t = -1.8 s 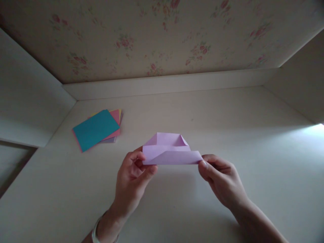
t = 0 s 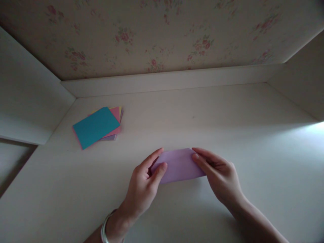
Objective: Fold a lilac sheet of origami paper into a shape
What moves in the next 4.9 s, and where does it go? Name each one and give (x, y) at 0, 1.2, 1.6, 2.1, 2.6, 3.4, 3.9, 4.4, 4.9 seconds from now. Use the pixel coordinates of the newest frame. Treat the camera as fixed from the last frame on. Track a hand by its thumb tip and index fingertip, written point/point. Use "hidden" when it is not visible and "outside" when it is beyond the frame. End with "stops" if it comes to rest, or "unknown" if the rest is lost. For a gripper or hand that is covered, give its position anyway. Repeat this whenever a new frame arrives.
lilac origami paper sheet: (178, 165) (187, 155) (186, 153) (186, 155) (183, 160) (188, 167) (191, 163) (186, 163) (181, 152)
left hand: (166, 165)/(162, 150) (181, 173)/(180, 185) (182, 174)/(182, 186) (179, 173)/(180, 187) (168, 163)/(168, 174) (171, 170)/(174, 162) (177, 183)/(184, 177) (175, 174)/(177, 173) (170, 166)/(172, 162)
right hand: (193, 156)/(190, 151) (200, 156)/(196, 149) (183, 161)/(186, 185) (204, 146)/(195, 153) (199, 151)/(194, 150) (201, 152)/(198, 154) (202, 147)/(200, 145) (198, 151)/(196, 148) (209, 149)/(207, 144)

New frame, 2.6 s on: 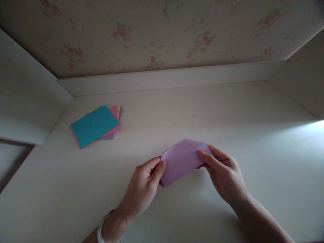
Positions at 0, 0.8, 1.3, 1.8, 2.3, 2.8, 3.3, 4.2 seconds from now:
lilac origami paper sheet: (183, 159) (188, 166) (192, 163) (186, 162) (181, 151) stops
left hand: (168, 163)/(168, 174) (171, 170)/(174, 161) (177, 182)/(184, 176) (175, 173)/(177, 172) (170, 165)/(172, 161) (169, 165)/(173, 161) (167, 166)/(171, 160) (170, 170)/(169, 160)
right hand: (199, 150)/(194, 149) (201, 151)/(198, 153) (203, 146)/(200, 144) (198, 150)/(196, 147) (210, 148)/(208, 143) (178, 175)/(171, 171) (177, 176)/(174, 170) (176, 178)/(173, 174)

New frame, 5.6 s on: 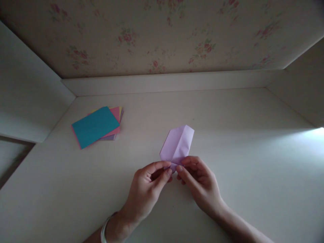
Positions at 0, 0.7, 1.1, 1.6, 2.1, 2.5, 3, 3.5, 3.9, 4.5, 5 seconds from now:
lilac origami paper sheet: (177, 146) (176, 146) (177, 147) (176, 147) (174, 147) (174, 146) (175, 146) (176, 148) (179, 148) (169, 150) (172, 155)
left hand: (171, 170)/(171, 165) (174, 172)/(173, 162) (173, 171)/(172, 164) (172, 171)/(172, 165) (169, 168)/(168, 163) (170, 170)/(169, 164) (170, 169)/(168, 164) (171, 169)/(170, 166) (170, 168)/(170, 168) (153, 161)/(152, 154) (156, 159)/(150, 148)
right hand: (179, 168)/(180, 166) (180, 168)/(179, 165) (177, 168)/(180, 171) (177, 168)/(181, 172) (178, 168)/(178, 170) (178, 168)/(177, 170) (179, 165)/(186, 164) (175, 167)/(181, 155) (177, 167)/(193, 171) (191, 155)/(198, 161) (192, 155)/(203, 161)

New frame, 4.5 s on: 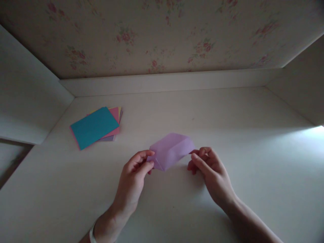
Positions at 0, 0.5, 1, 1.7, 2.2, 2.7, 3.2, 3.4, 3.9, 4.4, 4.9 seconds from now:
left hand: (154, 161)/(153, 154) (158, 159)/(151, 148) (161, 158)/(161, 162) (154, 155)/(155, 163) (159, 157)/(159, 160) (160, 158)/(159, 162) (152, 151)/(155, 161) (154, 153)/(155, 162) (160, 155)/(160, 160) (159, 157)/(160, 161) (156, 153)/(154, 151)
right hand: (193, 154)/(200, 160) (194, 155)/(205, 160) (189, 157)/(202, 163) (190, 157)/(200, 162) (190, 157)/(200, 162) (189, 157)/(198, 162) (189, 156)/(198, 161) (189, 157)/(198, 162) (188, 160)/(185, 153) (188, 161)/(186, 153) (193, 158)/(192, 146)

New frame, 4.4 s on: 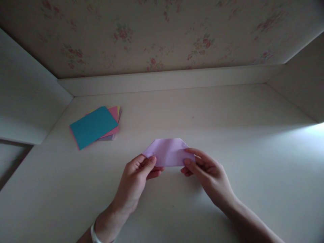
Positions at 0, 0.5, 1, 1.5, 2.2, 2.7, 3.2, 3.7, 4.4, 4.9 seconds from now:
lilac origami paper sheet: (169, 153) (174, 149) (171, 147) (166, 151) (161, 148) (162, 148) (162, 148) (163, 148) (164, 149) (166, 148)
left hand: (157, 156)/(158, 161) (154, 153)/(152, 151) (171, 178)/(177, 168) (173, 180)/(178, 177) (171, 172)/(171, 170) (172, 170)/(172, 170) (171, 169)/(171, 169) (171, 169)/(172, 169) (170, 168)/(166, 165) (168, 164)/(161, 159)
right hand: (186, 160)/(184, 152) (190, 157)/(190, 145) (181, 176)/(178, 169) (180, 181)/(177, 176) (178, 172)/(177, 173) (179, 170)/(178, 170) stops

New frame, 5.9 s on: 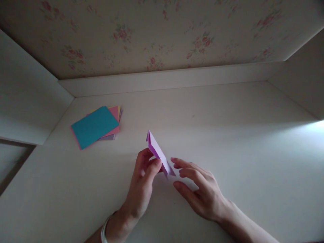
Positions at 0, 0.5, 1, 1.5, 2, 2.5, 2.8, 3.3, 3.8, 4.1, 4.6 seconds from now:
lilac origami paper sheet: (159, 154) (173, 165) (175, 169) (176, 169) (182, 170) (180, 172) (176, 176) (179, 177) (171, 172) (166, 164) (177, 166)
left hand: (158, 158)/(158, 151) (178, 176)/(170, 149) (167, 169)/(167, 147) (166, 170)/(167, 148) (155, 160)/(164, 153) (188, 193)/(171, 150) (163, 168)/(161, 148) (160, 158)/(161, 162) (150, 151)/(149, 154) (146, 149)/(139, 151) (164, 169)/(159, 141)
right hand: (178, 183)/(176, 174) (178, 189)/(181, 156) (187, 176)/(182, 158) (188, 176)/(182, 159) (192, 165)/(186, 152) (179, 172)/(178, 158) (186, 163)/(181, 152) (192, 151)/(191, 162) (192, 160)/(185, 157) (188, 167)/(177, 156) (196, 188)/(190, 143)

